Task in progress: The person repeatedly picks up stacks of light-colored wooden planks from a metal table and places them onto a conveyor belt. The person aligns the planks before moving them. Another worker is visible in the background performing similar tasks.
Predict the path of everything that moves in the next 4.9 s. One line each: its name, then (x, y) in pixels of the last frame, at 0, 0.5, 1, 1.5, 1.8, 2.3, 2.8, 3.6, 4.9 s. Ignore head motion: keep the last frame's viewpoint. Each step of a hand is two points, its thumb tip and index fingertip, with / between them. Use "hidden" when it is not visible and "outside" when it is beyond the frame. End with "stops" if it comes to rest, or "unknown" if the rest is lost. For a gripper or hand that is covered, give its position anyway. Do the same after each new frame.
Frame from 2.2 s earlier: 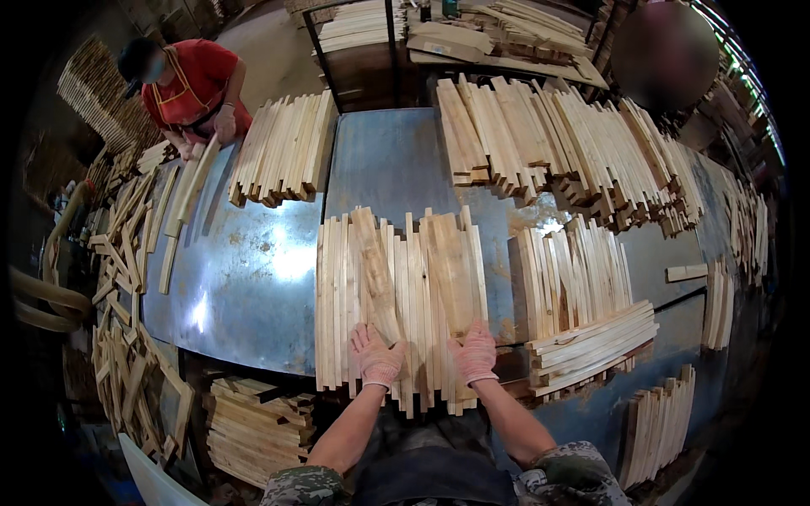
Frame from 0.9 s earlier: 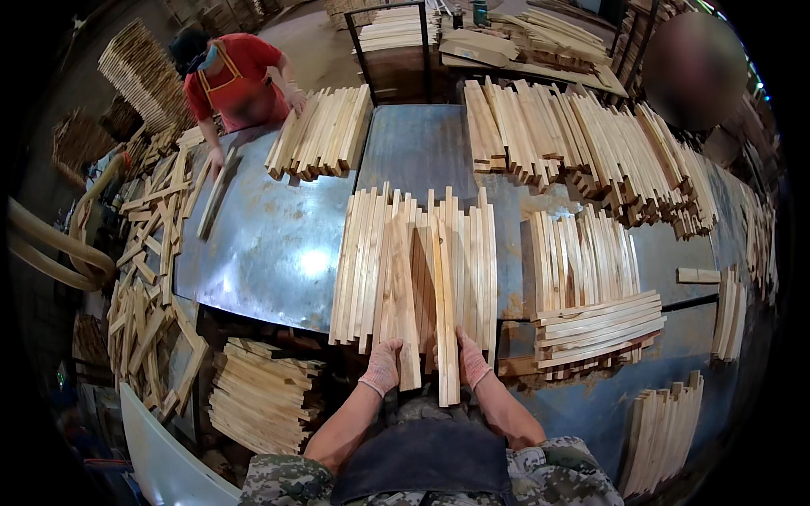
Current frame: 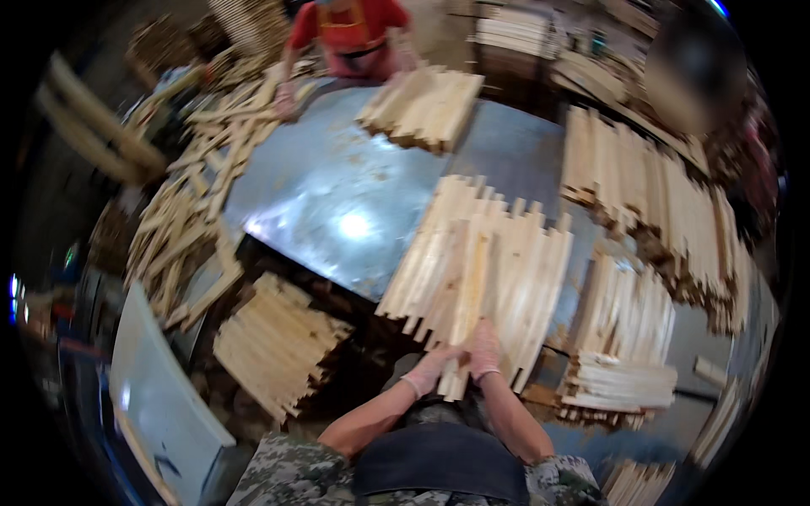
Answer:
small bunch of wooden planks: (471, 297) (411, 273) (297, 318) (293, 304) (285, 300) stops
wide row of narrow wooden planks: (478, 278) (478, 278) (478, 278) (478, 278) (478, 278) (478, 278) (481, 277) (460, 276) (204, 445)
left hand: (459, 345)/(467, 346) (444, 353)/(421, 340) (324, 395)/(323, 390) (328, 420)/(330, 417) (329, 412)/(329, 408) (367, 293)/(357, 277) (408, 252)/(398, 242) (401, 276)/(405, 276) (187, 476)/(195, 468)
right hand: (473, 327)/(479, 321) (410, 329)/(424, 311) (309, 338)/(322, 324) (304, 323)/(313, 301) (312, 340)/(313, 324) (503, 321)/(523, 307) (549, 309)/(562, 303) (543, 304)/(537, 300) (228, 365)/(232, 367)

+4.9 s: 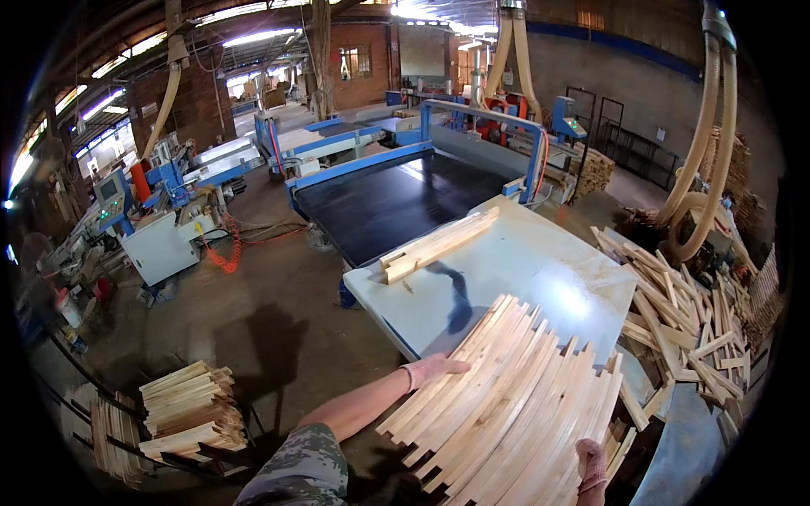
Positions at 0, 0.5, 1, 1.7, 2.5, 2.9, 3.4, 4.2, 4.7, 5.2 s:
wide row of narrow wooden planks: (516, 407) (520, 355) (485, 290) (384, 211) (366, 189) (380, 174) hidden hidden hidden hidden
narrow bundle of long wooden planks: (439, 244) (439, 244) (451, 235) (355, 180) (349, 162) hidden hidden hidden hidden hidden
left hand: (474, 368)/(471, 364) (499, 317)/(482, 299) (446, 245)/(437, 235) (355, 201)/(352, 194) (335, 289)/(337, 295) (384, 324)/(382, 330) (404, 406)/(398, 409) (479, 487)/(474, 480) outside outside
right hand: (592, 445)/(589, 448) (594, 403)/(591, 404) (562, 341)/(561, 341) (428, 234)/(435, 234) (364, 208)/(374, 215) (361, 270)/(370, 265) (347, 490)/(335, 487) outside outside unknown

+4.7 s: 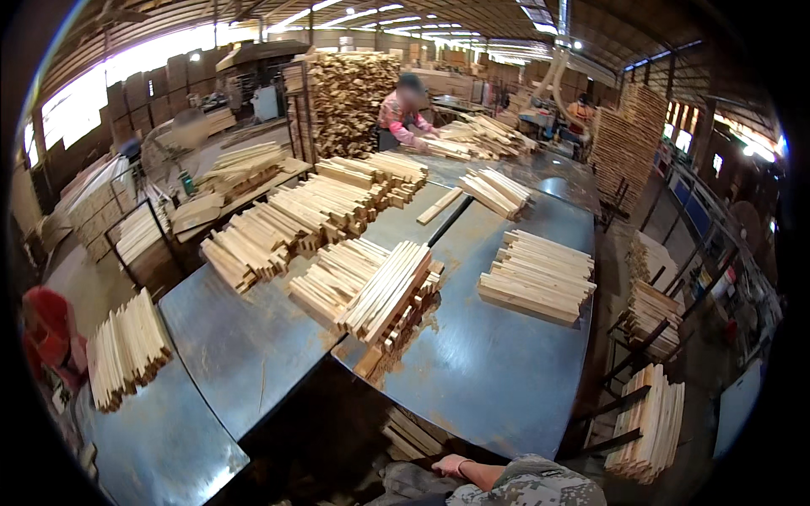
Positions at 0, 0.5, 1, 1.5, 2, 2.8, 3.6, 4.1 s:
left hand: (333, 491)/(340, 496) (267, 472)/(277, 468) (240, 421)/(244, 426) (228, 332)/(226, 343) (239, 281)/(228, 293) (232, 286)/(232, 289) (237, 263)/(237, 273) (237, 264)/(239, 273)
right hand: (430, 467)/(437, 474) (323, 412)/(328, 418) (299, 388)/(288, 381) (288, 272)/(303, 272) (301, 248)/(305, 257) (295, 258)/(303, 261) stops

